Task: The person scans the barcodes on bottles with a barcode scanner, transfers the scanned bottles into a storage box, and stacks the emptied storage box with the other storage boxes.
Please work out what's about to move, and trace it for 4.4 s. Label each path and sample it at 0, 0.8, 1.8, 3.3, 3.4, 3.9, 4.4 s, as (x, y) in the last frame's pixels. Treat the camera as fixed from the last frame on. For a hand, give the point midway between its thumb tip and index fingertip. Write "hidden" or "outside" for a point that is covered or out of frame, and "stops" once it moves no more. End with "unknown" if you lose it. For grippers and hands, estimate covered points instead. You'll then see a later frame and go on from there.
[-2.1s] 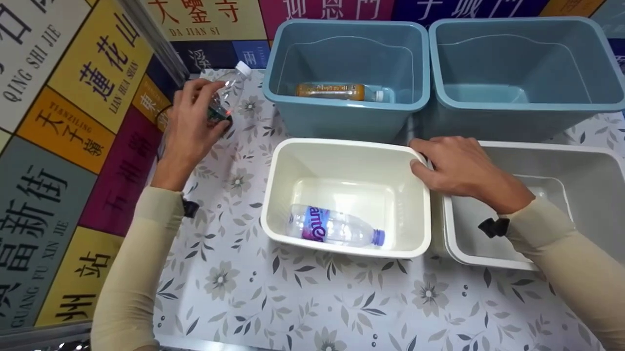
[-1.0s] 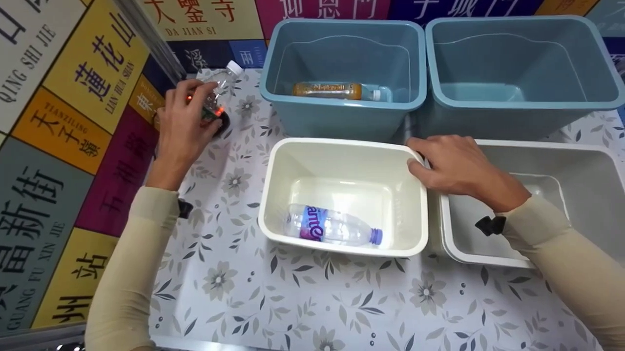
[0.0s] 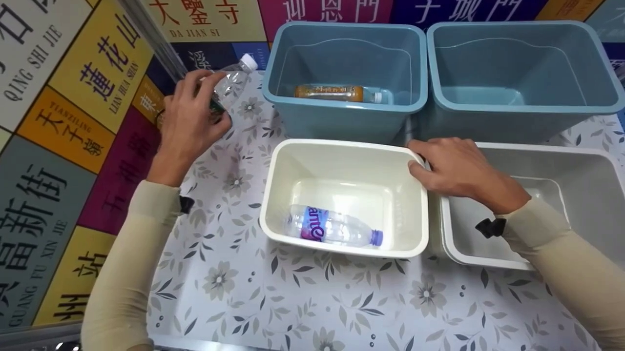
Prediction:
clear bottle with white cap and green label: (217, 97) (230, 93) (263, 82) (320, 71) (322, 70) (327, 66) (339, 56)
left hand: (232, 89) (247, 82) (280, 77) (339, 63) (342, 62) (348, 58) (361, 52)

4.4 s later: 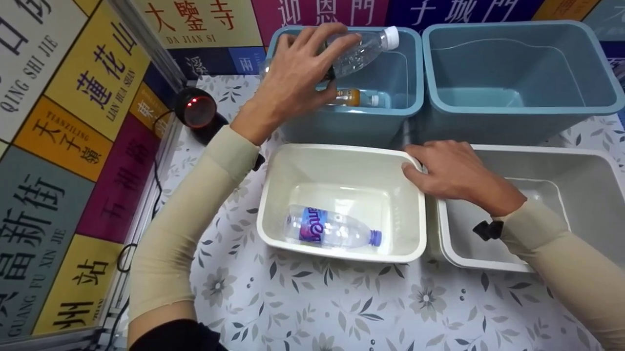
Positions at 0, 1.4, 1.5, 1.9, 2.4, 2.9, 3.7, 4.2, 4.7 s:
clear bottle with white cap and green label: (333, 61) (375, 47) (379, 47) (391, 45) (415, 45) (439, 40) (475, 36) (488, 31) (491, 34)
left hand: (355, 57) (396, 42) (401, 42) (416, 38) (442, 39) (466, 34) (502, 34) (520, 26) (521, 32)

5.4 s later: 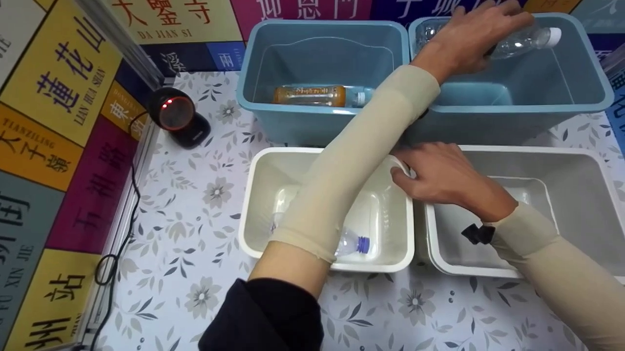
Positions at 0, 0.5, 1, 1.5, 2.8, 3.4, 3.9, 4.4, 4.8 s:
clear bottle with white cap and green label: (487, 40) (492, 43) (470, 102) stops
left hand: (518, 34) (522, 35) (515, 23) (512, 18) (494, 38) (476, 50) (443, 75) (418, 91) (408, 108)

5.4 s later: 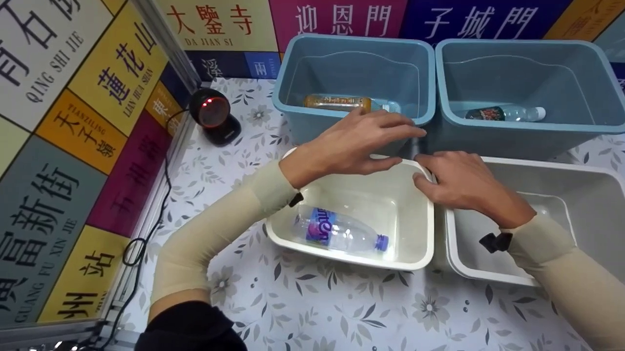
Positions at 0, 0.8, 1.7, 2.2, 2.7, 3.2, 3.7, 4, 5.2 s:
clear bottle with purple cap and label: (339, 231) (339, 231) (339, 231) (339, 231) (339, 236) (340, 236) (349, 222) (356, 211) (352, 196)
left hand: (417, 146) (406, 192) (377, 226) (363, 222) (351, 229) (350, 231) (359, 219) (367, 209) (369, 194)

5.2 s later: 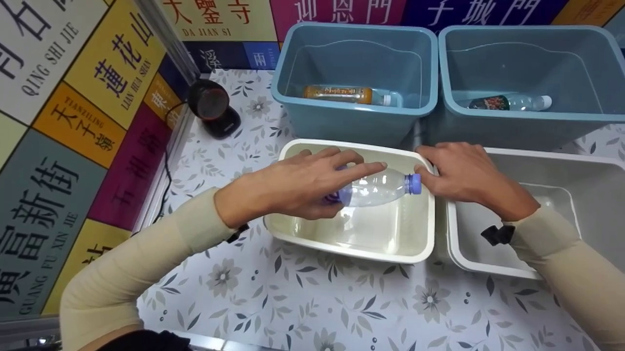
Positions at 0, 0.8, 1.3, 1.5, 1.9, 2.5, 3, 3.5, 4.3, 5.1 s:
clear bottle with purple cap and label: (350, 188) (340, 168) (323, 153) (315, 146) (302, 136) (287, 129) (268, 124) (254, 123) (235, 114) (221, 108)
left hand: (369, 186) (358, 165) (341, 151) (333, 142) (321, 132) (306, 123) (287, 117) (275, 115) (251, 107) (235, 100)

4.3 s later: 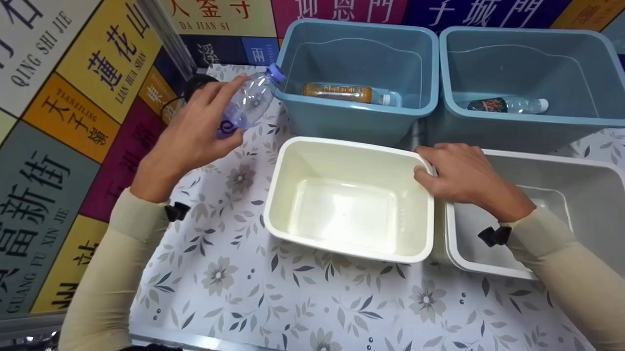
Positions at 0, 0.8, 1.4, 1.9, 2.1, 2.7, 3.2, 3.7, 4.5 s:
clear bottle with purple cap and label: (234, 110) (219, 103) (214, 102) (216, 99) (219, 97) (227, 90) (242, 84) (258, 81) (286, 73)
left hand: (250, 103) (234, 96) (227, 94) (228, 90) (232, 87) (242, 77) (259, 75) (274, 73) (304, 68)

